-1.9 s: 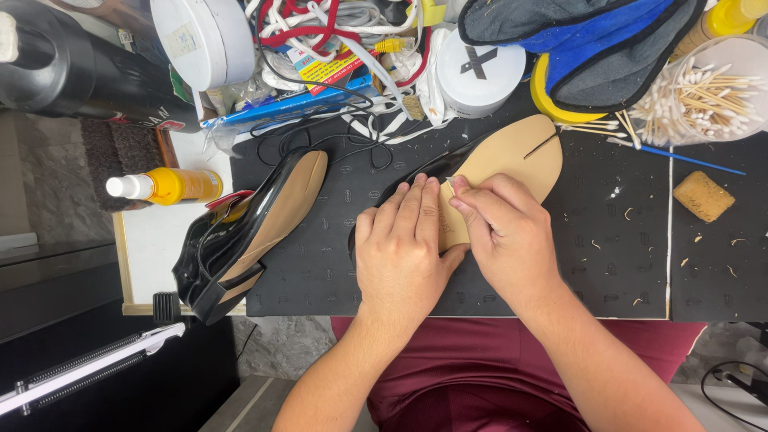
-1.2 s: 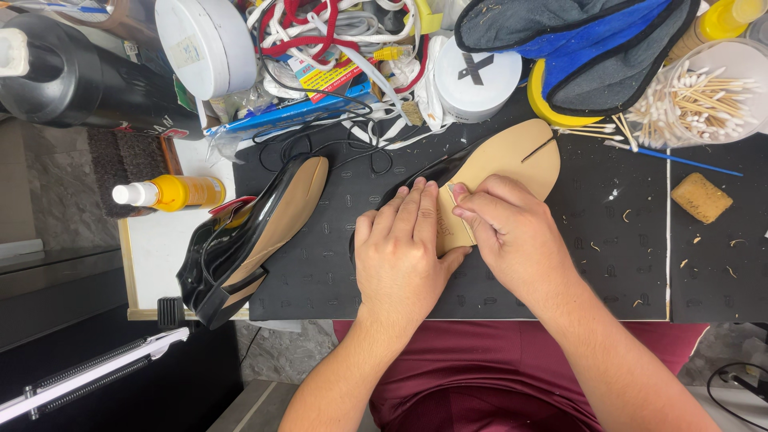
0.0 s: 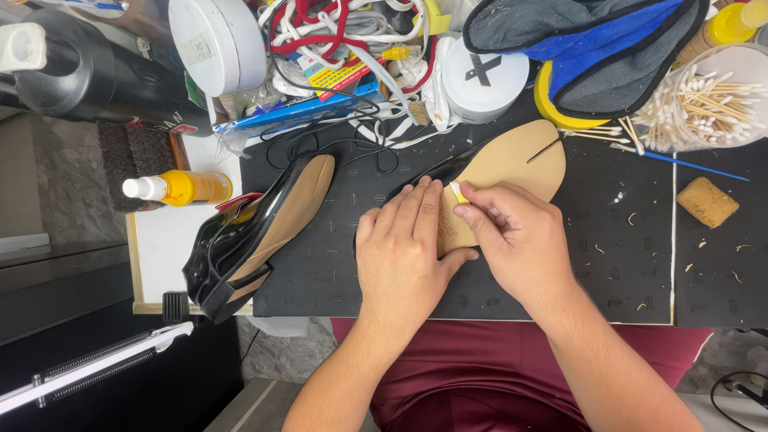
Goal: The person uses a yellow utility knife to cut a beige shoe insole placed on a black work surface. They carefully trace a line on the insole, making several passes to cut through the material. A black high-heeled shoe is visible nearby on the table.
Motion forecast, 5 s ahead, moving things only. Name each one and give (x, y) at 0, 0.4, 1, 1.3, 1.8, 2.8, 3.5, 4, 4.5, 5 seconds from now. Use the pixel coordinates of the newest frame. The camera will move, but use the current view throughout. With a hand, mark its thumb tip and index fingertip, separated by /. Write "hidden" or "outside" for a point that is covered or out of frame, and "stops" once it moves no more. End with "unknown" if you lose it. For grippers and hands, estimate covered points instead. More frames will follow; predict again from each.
black shoe with beige split-toe sole: (454, 204) (467, 205) (472, 201) (470, 200) (466, 204) (449, 202) stops
yellow utility knife: (462, 197) (503, 214) (565, 203) (571, 205) (539, 207) (453, 179) (454, 184) (457, 188) (458, 188) (473, 194)
left hand: (470, 254)/(432, 182) (454, 192)/(441, 186) (460, 188)/(443, 174) (445, 172)/(434, 172) (443, 181)/(436, 178) (445, 252)/(424, 178) stops
right hand: (462, 210)/(464, 194) (501, 214)/(501, 189) (565, 210)/(570, 185) (572, 209)/(577, 195) (539, 214)/(538, 196) (468, 193)/(456, 177) (473, 200)/(456, 182) (470, 199)/(464, 191) (465, 196)/(464, 190) (462, 192)/(461, 188)

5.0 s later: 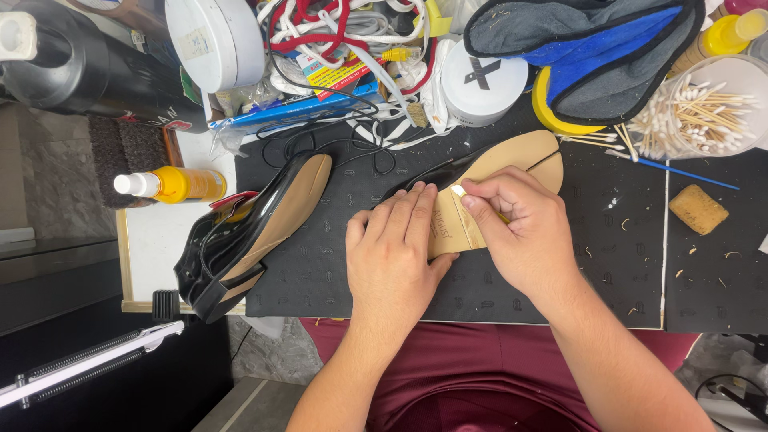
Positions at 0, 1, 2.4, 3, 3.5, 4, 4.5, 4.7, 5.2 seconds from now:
black shoe with beige split-toe sole: (454, 205) (453, 206) (460, 202) (481, 201) (465, 203) (457, 203) stops
yellow utility knife: (478, 200) (458, 189) (490, 200) (515, 197) (512, 200) (494, 199) (485, 202) (487, 206) (462, 192)
left hand: (449, 261)/(430, 186) (449, 261)/(430, 186) (447, 211)/(441, 172) (452, 191)/(453, 181) (435, 196)/(427, 182) (462, 258)/(430, 181) stops
right hand: (467, 198)/(466, 194) (475, 204)/(464, 191) (490, 200)/(484, 182) (501, 190)/(495, 173) (500, 195)/(492, 179) (482, 197)/(472, 180) (467, 198)/(461, 183) (467, 199)/(465, 189) (468, 205)/(464, 198)

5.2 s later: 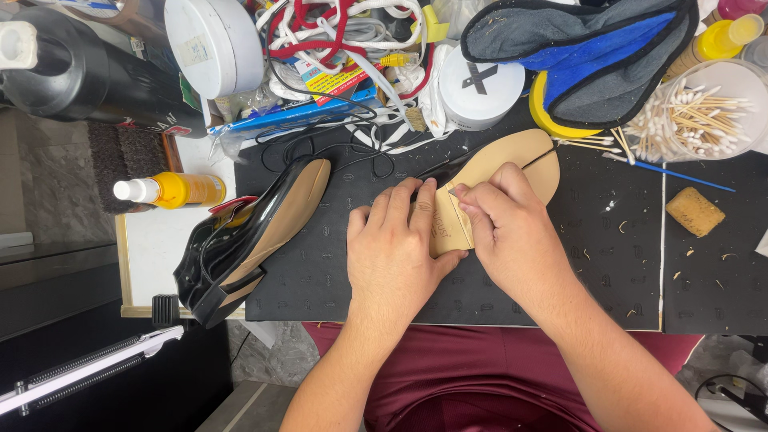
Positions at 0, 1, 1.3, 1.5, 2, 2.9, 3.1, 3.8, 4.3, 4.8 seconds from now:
yellow utility knife: (457, 192) (576, 130) (572, 142) (569, 151) (562, 176) stops
dark gray razor blade: (476, 79) (476, 79) (485, 74) (501, 86) (488, 170) (446, 198) (443, 196) (439, 191) (442, 195) (441, 197)
left hand: (458, 259)/(428, 180) (447, 266)/(420, 188) stops
right hand: (464, 205)/(460, 198) (546, 135)/(546, 117) (513, 120)/(487, 84) (508, 112)/(501, 93) (491, 163)/(487, 134) (453, 209)/(452, 190) (454, 208)/(448, 190) (450, 212)/(435, 187) (453, 203)/(446, 185) (452, 213)/(441, 192)

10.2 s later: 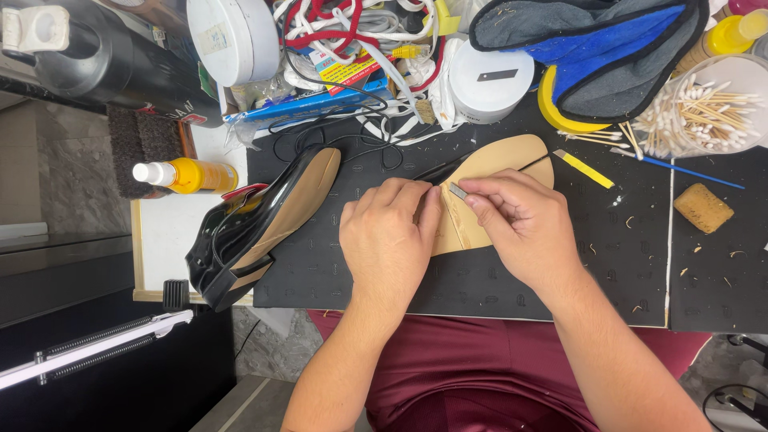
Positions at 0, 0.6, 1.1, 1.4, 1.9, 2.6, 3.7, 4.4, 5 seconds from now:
dark gray razor blade: (460, 192) (460, 191) (450, 196) (449, 191) (445, 192) (448, 195) (487, 174) (475, 176) (449, 190)
left hand: (439, 192)/(427, 190) (430, 193)/(425, 192) (433, 212)/(426, 195) (434, 210)/(426, 195) (432, 209)/(417, 203) (434, 208)/(419, 202) (432, 206)/(437, 198) (406, 171)/(391, 162) (445, 253)/(421, 179)
right hand: (473, 201)/(466, 185) (472, 197)/(465, 183) (463, 202)/(456, 188) (462, 197)/(455, 185) (455, 203)/(445, 189) (451, 209)/(452, 204) (497, 185)/(493, 170) (483, 190)/(479, 169) (463, 199)/(453, 184)

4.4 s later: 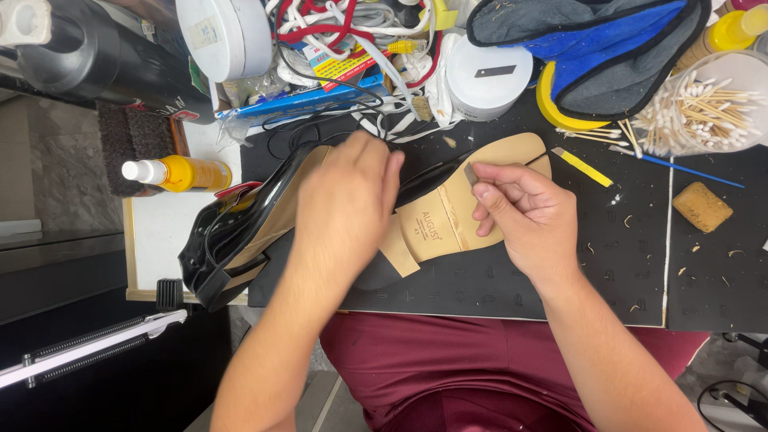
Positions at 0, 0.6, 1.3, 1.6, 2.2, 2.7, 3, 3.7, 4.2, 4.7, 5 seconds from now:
dark gray razor blade: (472, 176) (446, 190) (445, 191) (445, 191) (447, 194) (447, 197) (448, 199) (450, 203) (450, 208) (450, 212) (451, 215)
left hand: (401, 172)/(387, 162) (442, 253)/(417, 179) stops
right hand: (480, 190)/(476, 169) (459, 200)/(449, 184) (461, 202)/(444, 182) (461, 202)/(444, 184) (463, 206)/(446, 187) (462, 211)/(447, 188) (464, 212)/(447, 189) (465, 216)/(449, 194) (466, 221)/(451, 198) (465, 225)/(451, 204) (465, 228)/(454, 207)

